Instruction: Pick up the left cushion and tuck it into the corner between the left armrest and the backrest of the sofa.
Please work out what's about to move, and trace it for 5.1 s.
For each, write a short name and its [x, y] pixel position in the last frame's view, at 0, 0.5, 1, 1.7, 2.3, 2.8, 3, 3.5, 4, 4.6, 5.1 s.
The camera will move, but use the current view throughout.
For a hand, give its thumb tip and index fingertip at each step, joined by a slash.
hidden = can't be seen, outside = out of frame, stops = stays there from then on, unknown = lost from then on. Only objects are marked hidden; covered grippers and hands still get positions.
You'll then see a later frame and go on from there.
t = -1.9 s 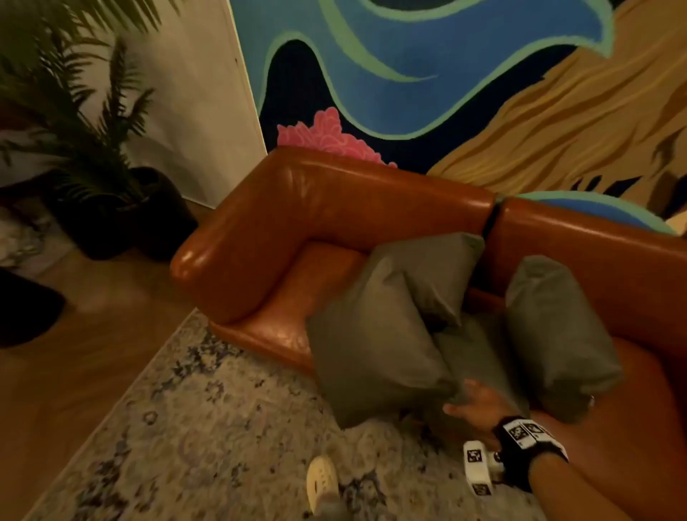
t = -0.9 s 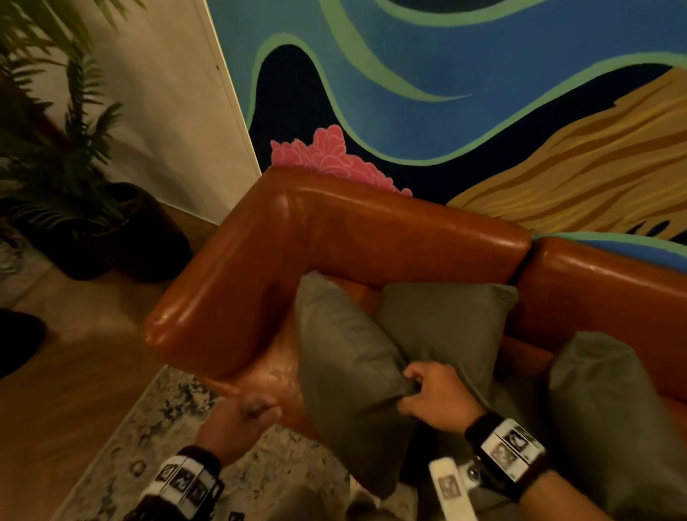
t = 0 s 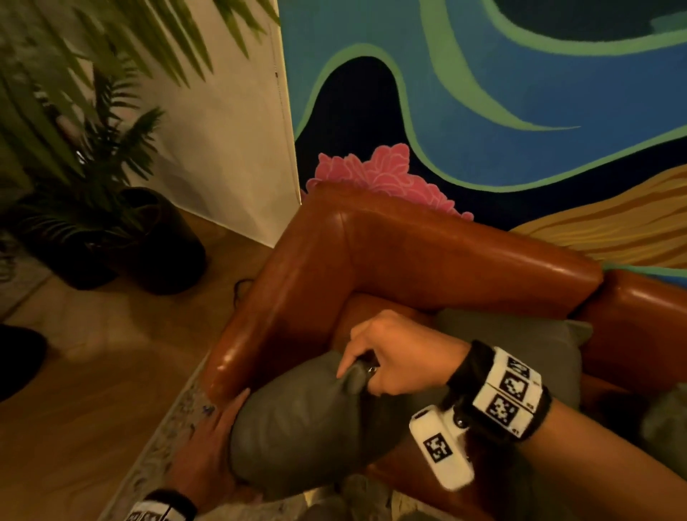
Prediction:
grey-green square cushion: [311, 424] [322, 363] [324, 345] [332, 339] [325, 334] [329, 331] [322, 333] stops
left hand: [271, 482]/[260, 392] [299, 433]/[264, 394] [286, 397]/[274, 384] [333, 424]/[282, 374] [286, 405]/[273, 408] [286, 368]/[283, 388] [279, 369]/[279, 386] [279, 376]/[257, 364] [341, 359]/[292, 321] [298, 389]/[257, 377] [350, 353]/[352, 316]
right hand: [372, 383]/[336, 376] [373, 296]/[352, 291] [360, 336]/[320, 291] [327, 321]/[321, 311] [351, 253]/[346, 246] [356, 260]/[355, 257] [345, 259]/[347, 258] [332, 261]/[334, 238] [353, 341]/[302, 301] [357, 260]/[348, 234] [372, 310]/[364, 335]

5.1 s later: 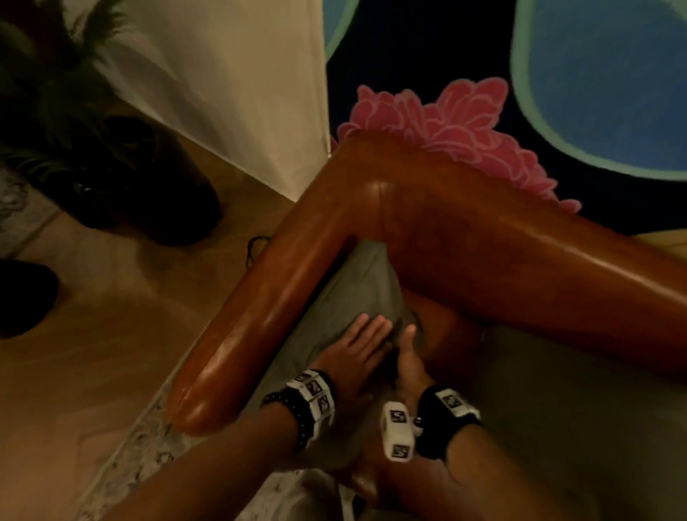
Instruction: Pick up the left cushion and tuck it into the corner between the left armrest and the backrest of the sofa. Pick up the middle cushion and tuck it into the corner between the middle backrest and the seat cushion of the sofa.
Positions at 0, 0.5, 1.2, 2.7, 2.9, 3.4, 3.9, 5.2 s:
grey-green square cushion: [333, 354] [326, 374] [322, 381] [327, 336] stops
grey-green square cushion: [585, 424] [585, 424] [585, 424] [585, 424] [585, 424] [585, 424] [574, 431] [574, 382]
left hand: [366, 393]/[376, 339] [404, 355]/[426, 324] [403, 292]/[396, 251] outside/[289, 438] outside/[338, 508] outside outside [511, 316]/[505, 311]
right hand: [405, 329]/[389, 348] [412, 333]/[420, 341] [423, 313]/[424, 330] [403, 501]/[405, 494] outside outside outside outside

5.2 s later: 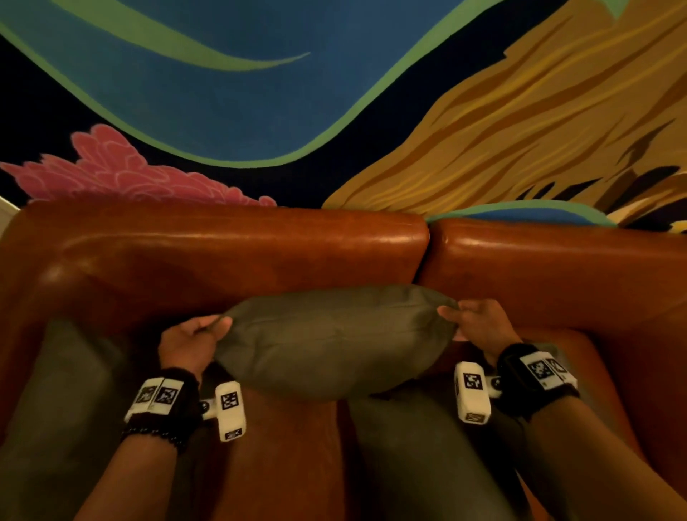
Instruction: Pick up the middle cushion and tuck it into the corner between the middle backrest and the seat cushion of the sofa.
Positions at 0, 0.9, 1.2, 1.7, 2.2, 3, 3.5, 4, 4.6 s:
grey-green square cushion: [335, 338] [340, 338] [342, 334] [339, 323] [337, 327] [345, 334] [335, 334] stops
left hand: [230, 322]/[223, 320] [259, 325]/[252, 336] [333, 335]/[355, 359] [291, 293]/[303, 317] [280, 281]/[277, 309] [339, 363]/[344, 281] [258, 325]/[259, 292] [327, 340]/[304, 267] [286, 363]/[287, 277]
right hand: [439, 309]/[440, 317] [437, 316]/[438, 329] [388, 339]/[377, 364] [396, 285]/[384, 311] [397, 288]/[384, 308] [381, 360]/[367, 278] [423, 341]/[410, 300] [386, 365]/[375, 275] [398, 364]/[397, 276]

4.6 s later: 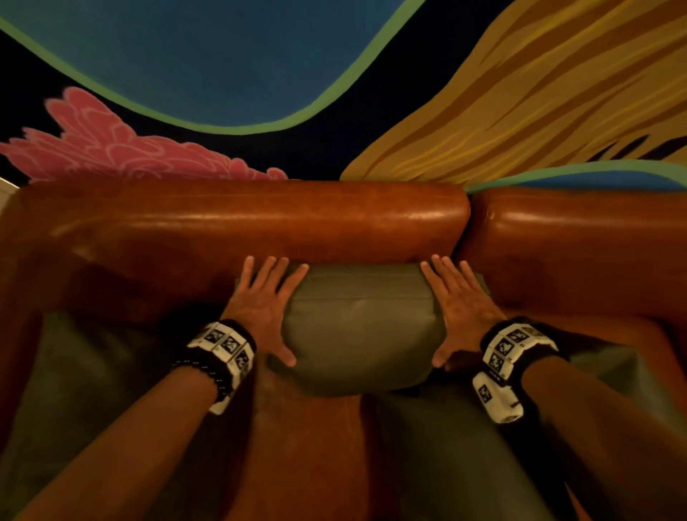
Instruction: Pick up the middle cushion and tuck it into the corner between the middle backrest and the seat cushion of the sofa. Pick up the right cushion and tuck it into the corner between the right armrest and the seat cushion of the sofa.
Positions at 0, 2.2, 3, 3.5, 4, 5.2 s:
grey-green square cushion: [360, 325] [357, 325] [333, 312] stops
grey-green square cushion: [612, 371] [612, 371] [612, 371] outside outside outside
left hand: [299, 363]/[300, 264] [239, 337]/[271, 333] outside/[444, 512] outside outside/[576, 511] outside
right hand: [429, 365]/[429, 261] [464, 331]/[436, 343] outside/[652, 482] outside outside outside

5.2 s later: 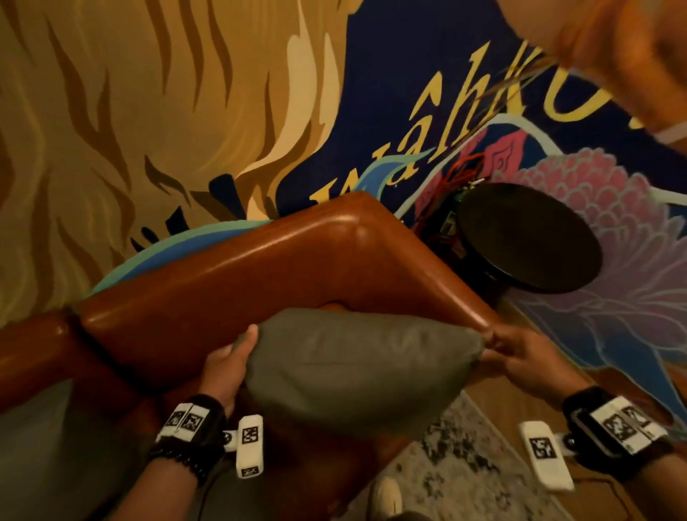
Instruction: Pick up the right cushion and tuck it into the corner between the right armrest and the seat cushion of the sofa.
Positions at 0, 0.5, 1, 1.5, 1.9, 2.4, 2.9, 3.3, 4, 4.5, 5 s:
grey-green square cushion: [360, 367] [361, 355] [347, 362] [346, 368] [384, 360] [394, 346] [392, 339] [386, 332] [388, 343] [396, 346] [403, 343]
left hand: [260, 328]/[265, 341] [387, 303]/[355, 325] [394, 341]/[389, 346] [277, 347]/[266, 353] [346, 270]/[339, 271] [367, 264]/[364, 264] [371, 254]/[355, 258] [371, 321]/[378, 344] [418, 345]/[388, 364] [454, 362]/[395, 404] [351, 369]/[345, 396]
right hand: [479, 357]/[477, 356] [447, 375]/[444, 323] [410, 364]/[406, 347] [448, 368]/[435, 356] [467, 400]/[476, 394] [474, 397]/[479, 389] [468, 388]/[472, 380] [422, 339]/[419, 307] [346, 325]/[334, 307] [348, 301]/[342, 283] [326, 362]/[313, 350]

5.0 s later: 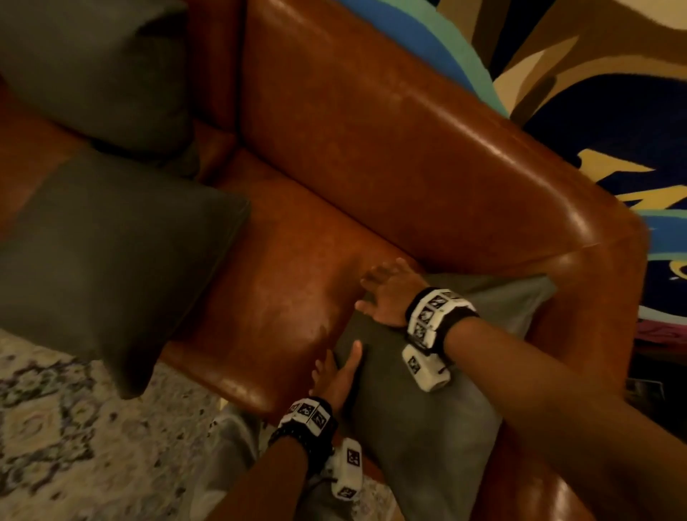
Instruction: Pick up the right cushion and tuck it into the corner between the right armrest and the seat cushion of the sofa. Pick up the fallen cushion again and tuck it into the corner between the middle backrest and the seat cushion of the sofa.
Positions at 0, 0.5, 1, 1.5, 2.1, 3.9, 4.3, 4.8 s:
grey-green square cushion: [435, 397] [439, 400] [425, 376] [407, 382] [416, 387] [445, 332] stops
left hand: [364, 340]/[329, 345] [347, 356]/[324, 367] [375, 262]/[357, 276] [448, 256]/[409, 255] [446, 446]/[350, 367] [312, 438]/[309, 407] outside [24, 231]/[24, 246]
right hand: [356, 301]/[362, 276] [371, 297]/[376, 279] [444, 297]/[442, 275] [492, 288]/[503, 266] [459, 298]/[464, 274] [395, 334]/[409, 292] [223, 272]/[261, 254] [124, 257]/[170, 277]

